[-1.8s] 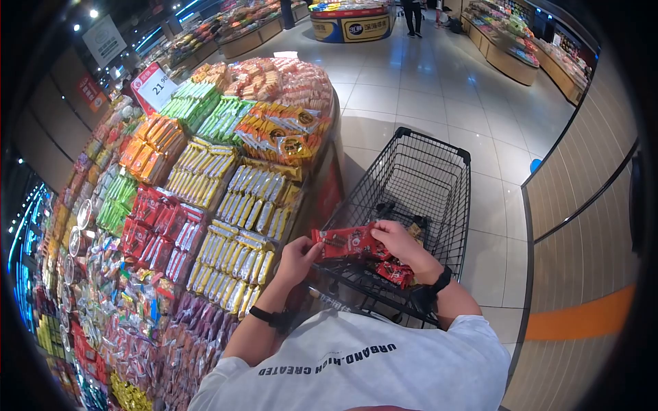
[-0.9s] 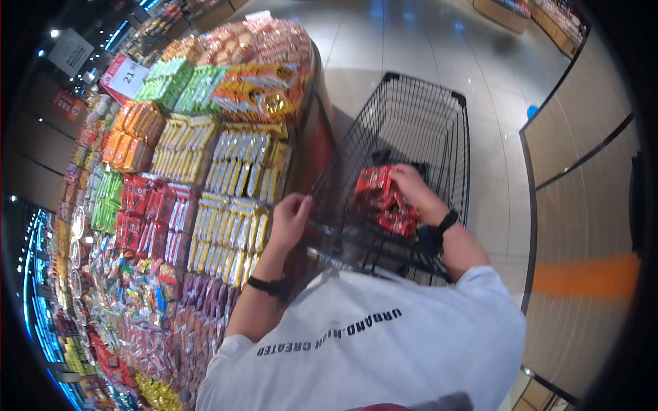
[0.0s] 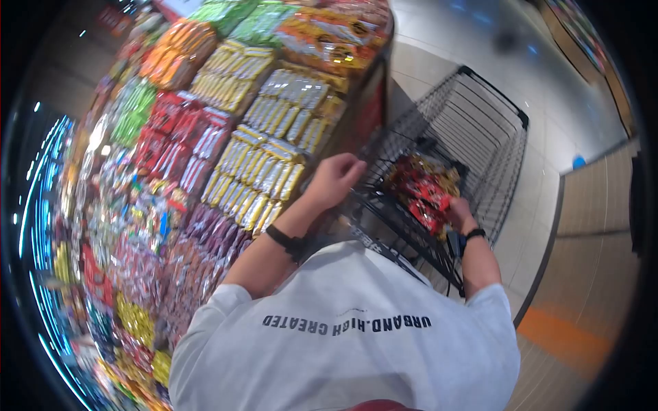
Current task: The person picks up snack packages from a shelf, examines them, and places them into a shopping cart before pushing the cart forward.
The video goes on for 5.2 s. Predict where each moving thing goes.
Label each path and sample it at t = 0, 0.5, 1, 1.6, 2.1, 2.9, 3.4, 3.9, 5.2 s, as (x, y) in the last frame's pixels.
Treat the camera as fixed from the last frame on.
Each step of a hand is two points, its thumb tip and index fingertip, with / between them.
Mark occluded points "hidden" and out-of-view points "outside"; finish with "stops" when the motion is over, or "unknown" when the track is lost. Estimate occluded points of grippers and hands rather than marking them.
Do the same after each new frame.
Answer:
red snack packet: hidden hidden (171, 160) (171, 160) (169, 155) (167, 161) (164, 162) (164, 155) (407, 183)
left hand: (362, 166)/(359, 170) (357, 165)/(357, 172) (226, 132)/(234, 136) (173, 163)/(158, 161) (174, 165)/(159, 160) (174, 176)/(165, 173) (170, 170)/(164, 168) (170, 166)/(164, 167) (384, 180)/(382, 176)
right hand: (445, 197)/(442, 200) (442, 218)/(440, 222) (432, 201)/(433, 211) (441, 187)/(439, 200) (446, 188)/(442, 198) (445, 189)/(442, 196) (444, 187)/(440, 194) (445, 185)/(441, 193) (433, 184)/(427, 182)

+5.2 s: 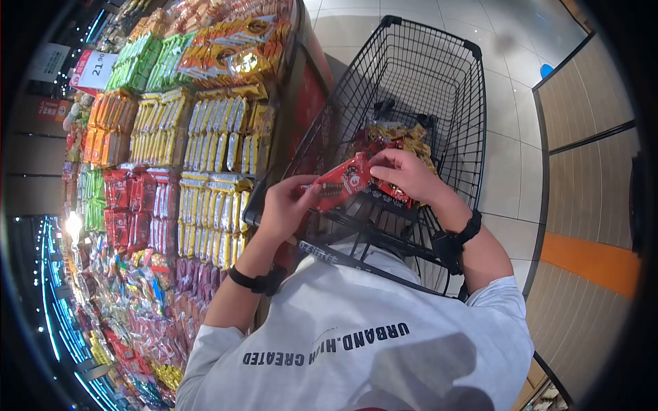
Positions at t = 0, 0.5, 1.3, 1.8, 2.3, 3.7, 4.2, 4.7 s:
red snack packet: (340, 182) (341, 181) (341, 184) (404, 129) (400, 163) (382, 187) hidden hidden
left hand: (316, 187)/(316, 181) (307, 183)/(302, 182) (305, 182)/(302, 185) (300, 175)/(300, 182) (297, 177)/(297, 182) (297, 247)/(286, 227) (295, 211)/(293, 203) (295, 245)/(289, 240)
right hand: (372, 171)/(368, 168) (376, 168)/(376, 172) (374, 169)/(376, 176) (426, 133)/(425, 138) (420, 159)/(418, 165) (392, 218)/(399, 221) (409, 260)/(420, 252) (403, 291)/(414, 290)

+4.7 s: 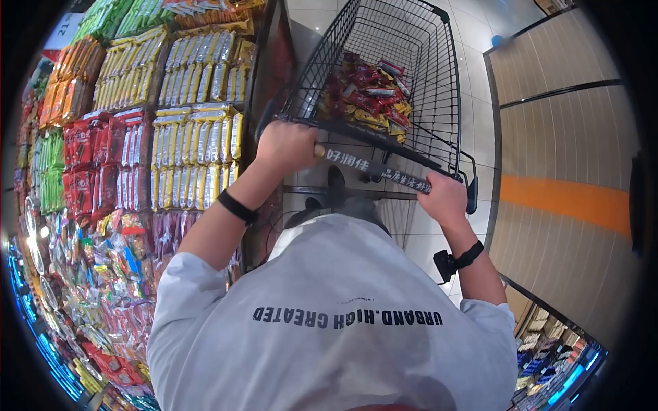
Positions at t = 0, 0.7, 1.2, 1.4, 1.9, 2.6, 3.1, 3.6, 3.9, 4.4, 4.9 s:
black wire shopping cart: (378, 82) (381, 48) (380, 64) (386, 64) (399, 69) (401, 70) (391, 68) (383, 60) (388, 58) (385, 57) (384, 53)
left hand: (312, 150)/(305, 146) (336, 95)/(324, 92) (320, 119)/(315, 115) (320, 117)/(315, 112) (320, 117)/(315, 110) (327, 114)/(316, 108) (320, 115)/(317, 108) (323, 112)/(317, 109) (323, 112)/(317, 108) (323, 108)/(316, 105) (320, 106)/(315, 102)
right hand: (422, 186)/(430, 184) (437, 130)/(444, 128) (429, 147)/(438, 145) (429, 146)/(437, 144) (428, 147)/(438, 146) (427, 147)/(437, 145) (427, 146)/(435, 144) (431, 149)/(438, 144) (430, 148)/(438, 146) (431, 145)/(438, 144) (429, 144)/(434, 142)

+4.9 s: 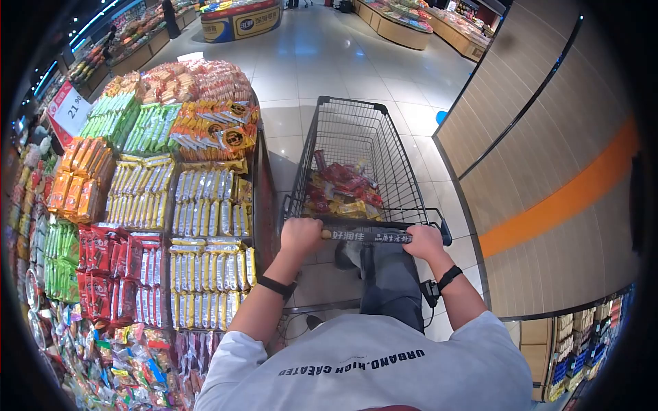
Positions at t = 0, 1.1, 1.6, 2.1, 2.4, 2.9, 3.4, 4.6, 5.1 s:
black wire shopping cart: (353, 175) (351, 169) (351, 168) (352, 167) (352, 165) (348, 161) (350, 155) (350, 159) (351, 169)
left hand: (319, 235)/(314, 233) (319, 232)/(314, 229) (322, 228)/(314, 227) (321, 226)/(313, 225) (321, 224)/(314, 223) (321, 218)/(314, 218) (321, 210)/(314, 209) (321, 212)/(314, 209) (321, 223)/(314, 221)
right hand: (406, 242)/(410, 239) (405, 239)/(409, 232) (405, 236)/(409, 232) (405, 234)/(409, 230) (403, 231)/(409, 227) (403, 223)/(407, 220) (402, 213)/(406, 212) (401, 214)/(406, 212) (402, 223)/(406, 220)

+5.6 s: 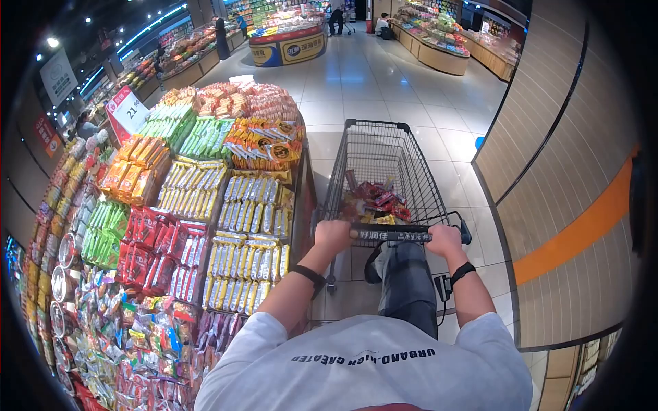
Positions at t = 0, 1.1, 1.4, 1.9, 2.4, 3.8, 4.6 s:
black wire shopping cart: (379, 187) (375, 192) (375, 190) (377, 189) (380, 188) (379, 184) (389, 176)
left hand: (351, 237)/(346, 234) (350, 251)/(343, 248) (350, 249)/(343, 245) (348, 243)/(343, 241) (350, 239)/(344, 237) (349, 233)/(344, 232) (351, 221)/(347, 218)

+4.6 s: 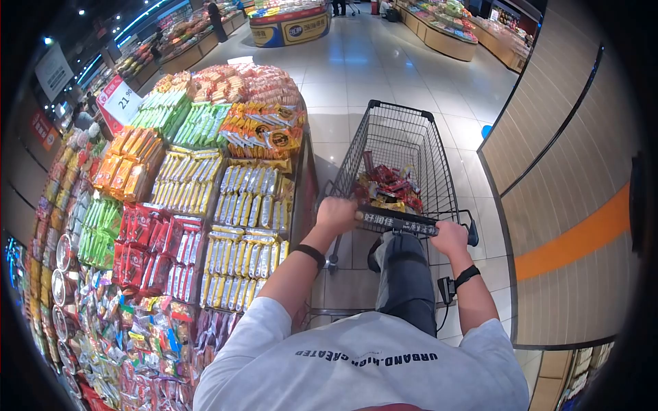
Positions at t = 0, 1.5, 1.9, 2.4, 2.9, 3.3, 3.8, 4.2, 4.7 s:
black wire shopping cart: (397, 172) (404, 157) (399, 155) (392, 141) (392, 129) (384, 131) (365, 143) (352, 137) (369, 127)
left hand: (355, 219)/(350, 215) (364, 196)/(358, 193) (368, 194)/(363, 189) (368, 185)/(363, 181) (365, 175)/(362, 172) (360, 175)/(356, 169) (273, 166)/(269, 166) (174, 234)/(162, 235) (181, 237)/(170, 233)
right hand: (435, 235)/(438, 232) (438, 212)/(441, 209) (441, 202)/(444, 199) (439, 187)/(444, 185) (434, 178)/(438, 174) (429, 177)/(434, 172) (428, 182)/(432, 176) (385, 181)/(383, 174) (392, 182)/(390, 176)

